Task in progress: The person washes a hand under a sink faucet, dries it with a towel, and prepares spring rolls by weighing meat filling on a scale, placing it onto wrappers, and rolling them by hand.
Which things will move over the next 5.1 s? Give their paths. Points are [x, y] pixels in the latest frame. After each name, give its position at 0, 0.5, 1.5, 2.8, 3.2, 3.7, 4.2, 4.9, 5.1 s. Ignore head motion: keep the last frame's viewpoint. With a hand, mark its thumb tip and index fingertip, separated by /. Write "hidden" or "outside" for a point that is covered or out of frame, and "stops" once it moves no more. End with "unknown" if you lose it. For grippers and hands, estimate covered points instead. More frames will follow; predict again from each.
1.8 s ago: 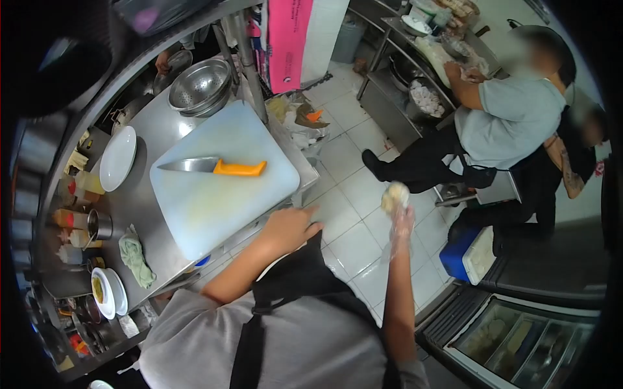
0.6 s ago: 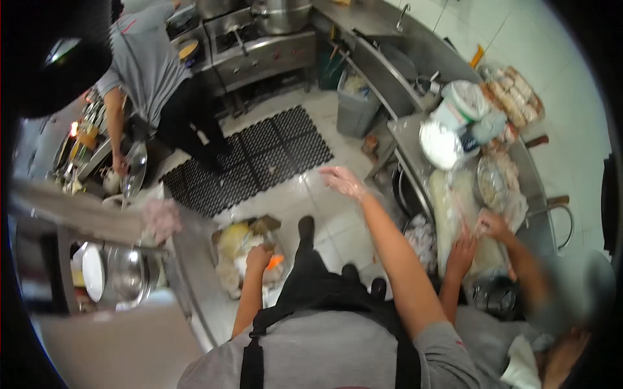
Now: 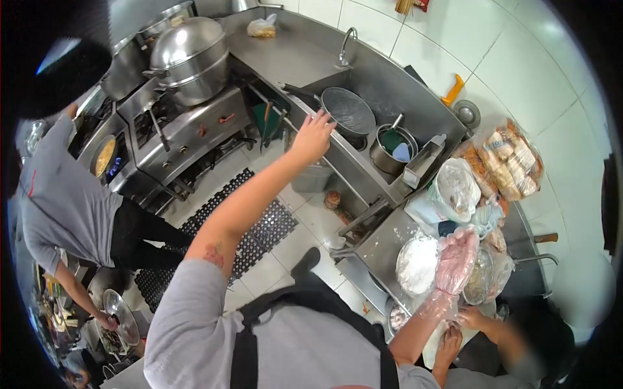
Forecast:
left hand: [323, 143]/[332, 124] [346, 65]/[350, 54] [357, 78]/[353, 80] [353, 96]/[350, 93] [355, 89]/[349, 89] [354, 85]/[352, 87] [352, 107]/[349, 102] [349, 110]/[346, 111] [351, 106]/[349, 107]
right hand: [471, 237]/[465, 225] [445, 147]/[437, 145] [449, 146]/[445, 148] [454, 154]/[447, 158] [448, 165]/[449, 173] [445, 167]/[449, 176] [445, 158]/[444, 162] [438, 151]/[439, 156] [438, 133]/[439, 139]

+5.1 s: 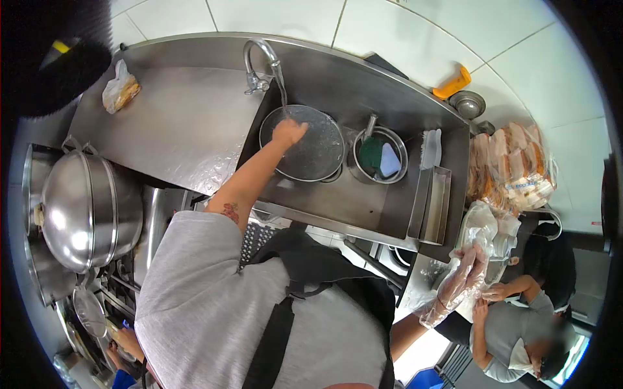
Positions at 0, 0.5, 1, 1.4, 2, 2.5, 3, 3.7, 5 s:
left hand: [300, 129]/[297, 129] [301, 113]/[298, 121] [293, 107]/[293, 111] [293, 106]/[292, 113] [296, 106]/[294, 110] [217, 110]/[214, 96] [298, 126]/[300, 129] [301, 115]/[299, 117] [291, 106]/[287, 110]
right hand: [473, 251]/[471, 245] [475, 244]/[474, 238] [479, 256]/[478, 248] [476, 267]/[476, 258] [469, 276]/[470, 267] [462, 274]/[463, 267] [464, 262]/[464, 257] [467, 273]/[471, 268] [457, 287]/[460, 284]

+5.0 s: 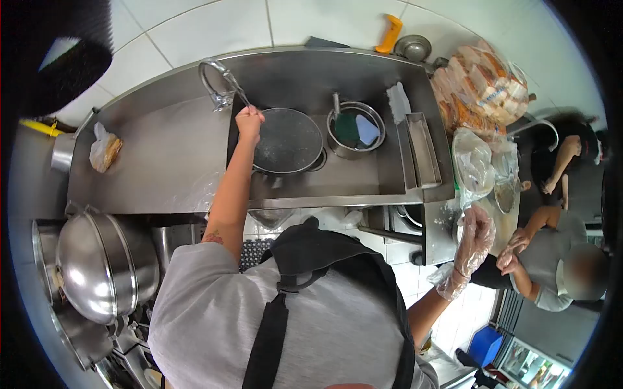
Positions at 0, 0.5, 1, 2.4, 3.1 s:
left hand: [257, 110]/[254, 114] [269, 109]/[258, 111] [265, 108]/[258, 119] [271, 127]/[269, 119] [491, 314]/[493, 311]
right hand: [469, 214]/[471, 210] [468, 213]/[470, 207] [464, 209]/[466, 203] [494, 285]/[498, 278] [511, 367]/[514, 364]

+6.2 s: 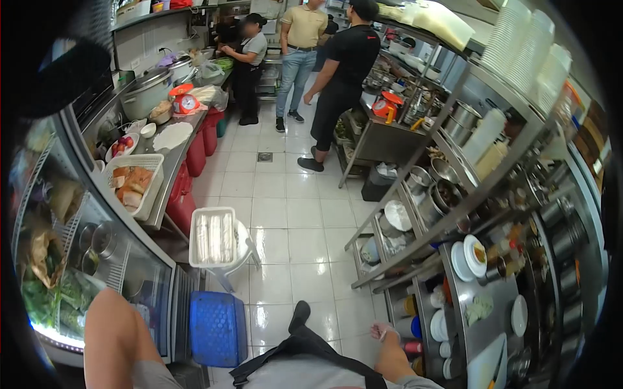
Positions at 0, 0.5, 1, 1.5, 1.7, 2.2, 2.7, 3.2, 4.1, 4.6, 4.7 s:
purple towel: [167, 59] [167, 59] [167, 59] [167, 59] [167, 59] [164, 63] [229, 48] [256, 64] [259, 67] [261, 72] [262, 74]

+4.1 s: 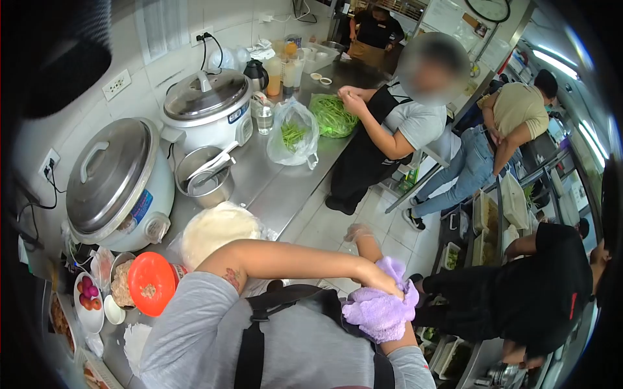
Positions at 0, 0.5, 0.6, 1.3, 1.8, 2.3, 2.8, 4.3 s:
purple towel: [381, 305] [382, 294] [381, 294] [377, 294] [309, 186] [202, 105] stops
left hand: [402, 300]/[390, 307] [376, 282]/[378, 269] [382, 278]/[384, 268] [370, 304]/[372, 284] [274, 144]/[288, 142] [176, 105]/[168, 104] [272, 300]/[274, 294] outside
right hand: [345, 233]/[349, 232] [352, 246]/[353, 244] [351, 247]/[352, 245] [334, 239]/[335, 236] [345, 285]/[346, 282] [343, 311]/[344, 313] [334, 286]/[335, 290] [123, 291]/[121, 280]

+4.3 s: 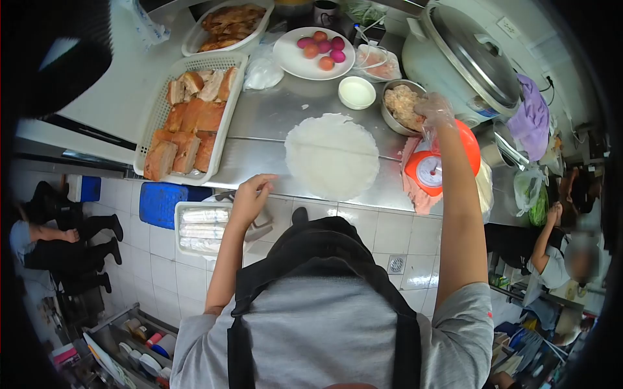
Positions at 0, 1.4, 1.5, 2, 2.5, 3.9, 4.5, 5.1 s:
portion of meat filling: [421, 111] [457, 149] stops
left hand: [271, 186]/[276, 178] [355, 208]/[361, 203] [363, 207]/[369, 201] [333, 227]/[336, 216] [292, 227]/[296, 222] [278, 230]/[280, 229] [283, 225]/[286, 222] [281, 234]/[284, 233]
right hand: [418, 110]/[424, 104] [478, 144]/[478, 136] [479, 138]/[478, 129] [480, 131]/[479, 123] [481, 134]/[479, 126] [423, 117]/[424, 108] [451, 107]/[449, 99] [470, 143]/[470, 138]

